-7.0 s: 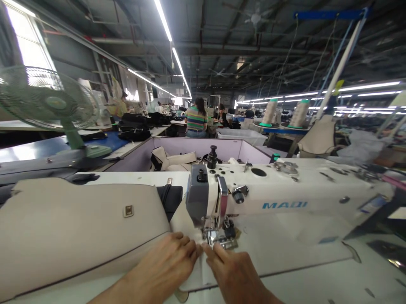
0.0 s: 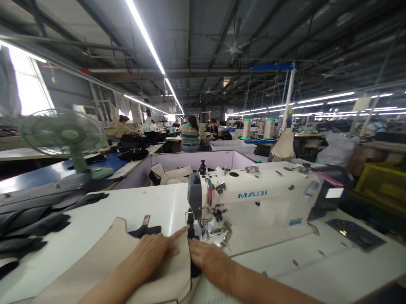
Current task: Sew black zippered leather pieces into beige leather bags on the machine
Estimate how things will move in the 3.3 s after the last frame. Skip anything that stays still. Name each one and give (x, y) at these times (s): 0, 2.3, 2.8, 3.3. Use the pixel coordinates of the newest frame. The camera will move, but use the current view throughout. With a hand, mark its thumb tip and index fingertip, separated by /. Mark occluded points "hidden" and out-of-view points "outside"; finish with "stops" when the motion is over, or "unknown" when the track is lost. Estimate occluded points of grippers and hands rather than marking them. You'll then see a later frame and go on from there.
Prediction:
beige leather bag with metal clasp and black zippered lining: (130, 266) (143, 241) (139, 242) (125, 263)
left hand: (170, 245)/(179, 226) (198, 246)/(203, 240) (195, 245)/(201, 237) (194, 245)/(197, 241)
right hand: (188, 258)/(182, 257) (207, 262)/(203, 275) unknown

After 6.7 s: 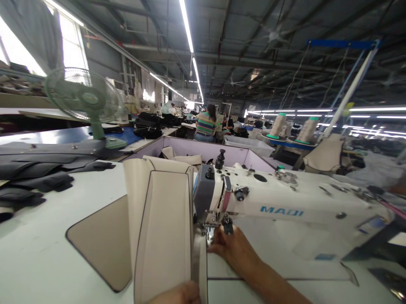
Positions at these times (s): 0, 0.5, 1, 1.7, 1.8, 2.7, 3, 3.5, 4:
beige leather bag with metal clasp and black zippered lining: (159, 232) (160, 227) (164, 207) (163, 188) (162, 188) (131, 224) (128, 230) (139, 217) (143, 205)
right hand: (213, 249)/(219, 245) (215, 262)/(200, 252) (211, 258)/(203, 255) (204, 254)/(206, 262) (207, 256)/(206, 265) (211, 271)/(201, 255) (195, 277)/(202, 254) (200, 263)/(203, 245) (203, 255)/(202, 243)

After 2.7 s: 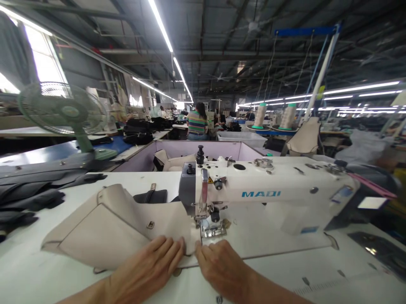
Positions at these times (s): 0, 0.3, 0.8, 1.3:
beige leather bag with metal clasp and black zippered lining: (124, 226) (121, 232) (132, 219) (135, 208)
left hand: (170, 259)/(183, 249) (174, 272)/(186, 247) (184, 254)/(186, 246) (185, 242)/(188, 237)
right hand: (205, 257)/(194, 244) (191, 265)/(196, 243) (195, 252)/(197, 236) (197, 244)/(196, 234)

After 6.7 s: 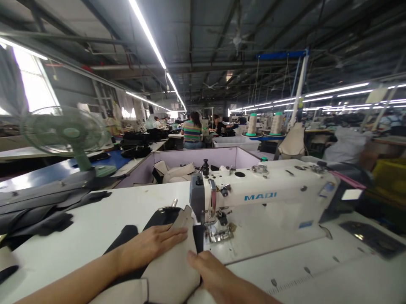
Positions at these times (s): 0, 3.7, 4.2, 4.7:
beige leather bag with metal clasp and black zippered lining: (159, 269) (169, 258) (173, 261) (172, 282)
left hand: (172, 247)/(191, 238) (197, 250)/(210, 238) (197, 249)/(208, 237) (186, 252)/(204, 239)

